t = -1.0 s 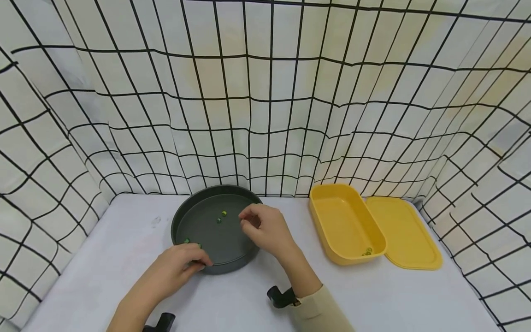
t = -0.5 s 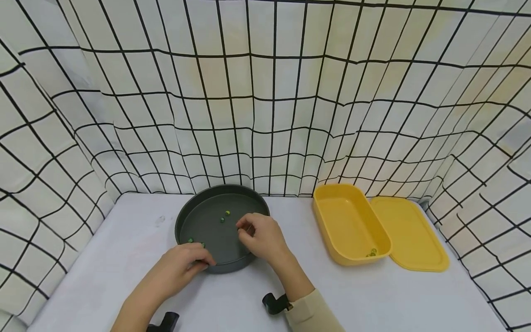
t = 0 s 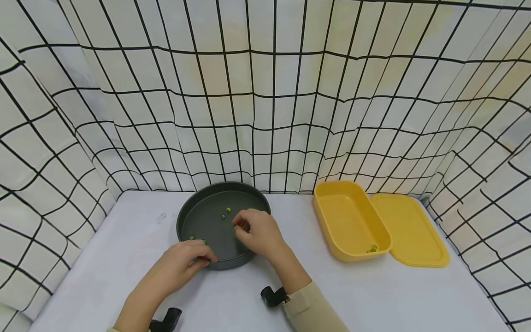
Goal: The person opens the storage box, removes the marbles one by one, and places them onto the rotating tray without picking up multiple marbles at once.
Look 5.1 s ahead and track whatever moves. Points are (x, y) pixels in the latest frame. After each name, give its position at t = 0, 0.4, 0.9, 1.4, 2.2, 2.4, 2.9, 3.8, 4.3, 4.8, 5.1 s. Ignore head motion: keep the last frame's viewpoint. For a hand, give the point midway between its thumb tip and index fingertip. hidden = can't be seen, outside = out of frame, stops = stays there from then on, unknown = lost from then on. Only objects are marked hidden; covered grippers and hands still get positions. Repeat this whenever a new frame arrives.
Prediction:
right hand: (227, 226) (227, 219) (223, 227) (223, 230) (266, 213) (287, 214) (338, 220) (348, 243) (332, 243) (323, 235) (323, 231)

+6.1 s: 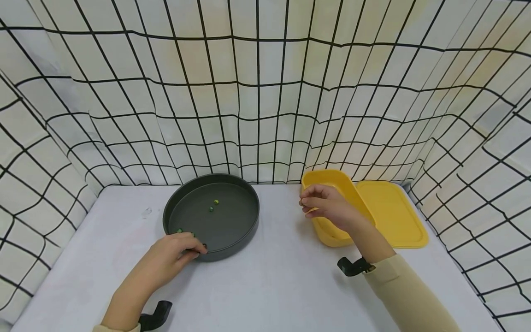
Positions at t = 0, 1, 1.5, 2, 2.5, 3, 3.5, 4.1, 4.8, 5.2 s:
clear dark glass marble: (300, 202) (256, 203) (233, 205) (214, 209) (212, 224) hidden hidden (207, 222) stops
left hand: (193, 254) (193, 253) (193, 253) (193, 252) (193, 253) (193, 253) (193, 253) (192, 253) (177, 250) (181, 248)
right hand: (291, 200) (248, 199) (224, 203) (207, 212) (203, 223) (203, 227) (207, 215) (248, 204) (314, 206) (314, 221)

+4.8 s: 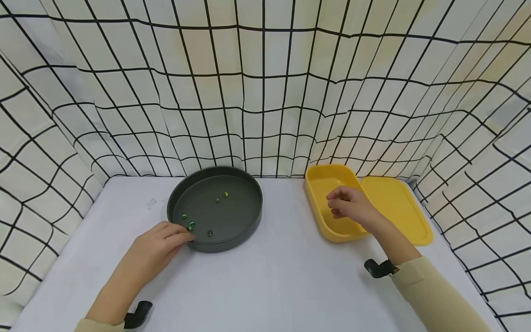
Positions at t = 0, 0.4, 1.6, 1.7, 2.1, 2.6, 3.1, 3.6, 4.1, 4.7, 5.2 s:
blue glass marble: hidden hidden hidden hidden hidden hidden hidden (307, 188) (265, 189) (258, 196) (254, 198)
left hand: (181, 241) (185, 240) (186, 229) (182, 223) (185, 215) (175, 216) (175, 218) (176, 217) (174, 217) (184, 222) (199, 243)
right hand: (317, 201) (317, 216) (318, 225) (317, 226) (317, 226) (319, 227) (316, 218) (300, 184) (258, 185) (250, 195) (245, 197)

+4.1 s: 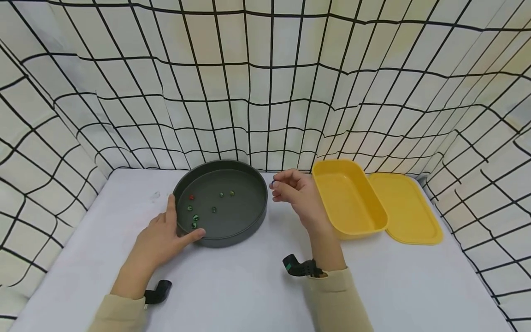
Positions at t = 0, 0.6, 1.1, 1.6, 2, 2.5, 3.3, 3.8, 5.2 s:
blue glass marble: (271, 185) (265, 192) (262, 195) (253, 198) (249, 202) (243, 211) (232, 223) hidden (229, 222)
left hand: (177, 212) (188, 217) (203, 238) stops
right hand: (264, 181) (255, 191) (250, 193) (241, 198) (238, 202) (230, 209) (218, 221) (218, 223) (250, 196)

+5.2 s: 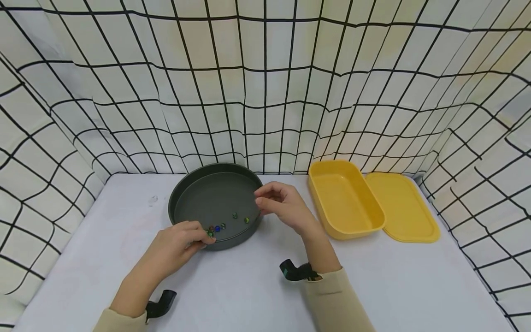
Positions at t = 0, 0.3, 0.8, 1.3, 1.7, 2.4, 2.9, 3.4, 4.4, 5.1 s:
left hand: (200, 244) (198, 244) (186, 241) (188, 246) (193, 246) (191, 243) (193, 246) (193, 245) (195, 242) (196, 240)
right hand: (247, 198) (274, 191) (290, 192) (317, 204) (317, 216) (320, 222) (319, 221) (322, 222) (320, 222) (321, 202)

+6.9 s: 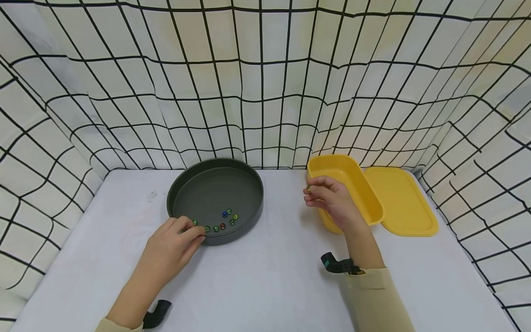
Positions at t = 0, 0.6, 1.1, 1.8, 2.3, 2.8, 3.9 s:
amber glass marble: (306, 191) (295, 196) (292, 199) (288, 201) (260, 188) (236, 196) (226, 212)
right hand: (297, 186) (286, 190) (282, 193) (278, 195) (251, 184) (227, 191) (216, 210)

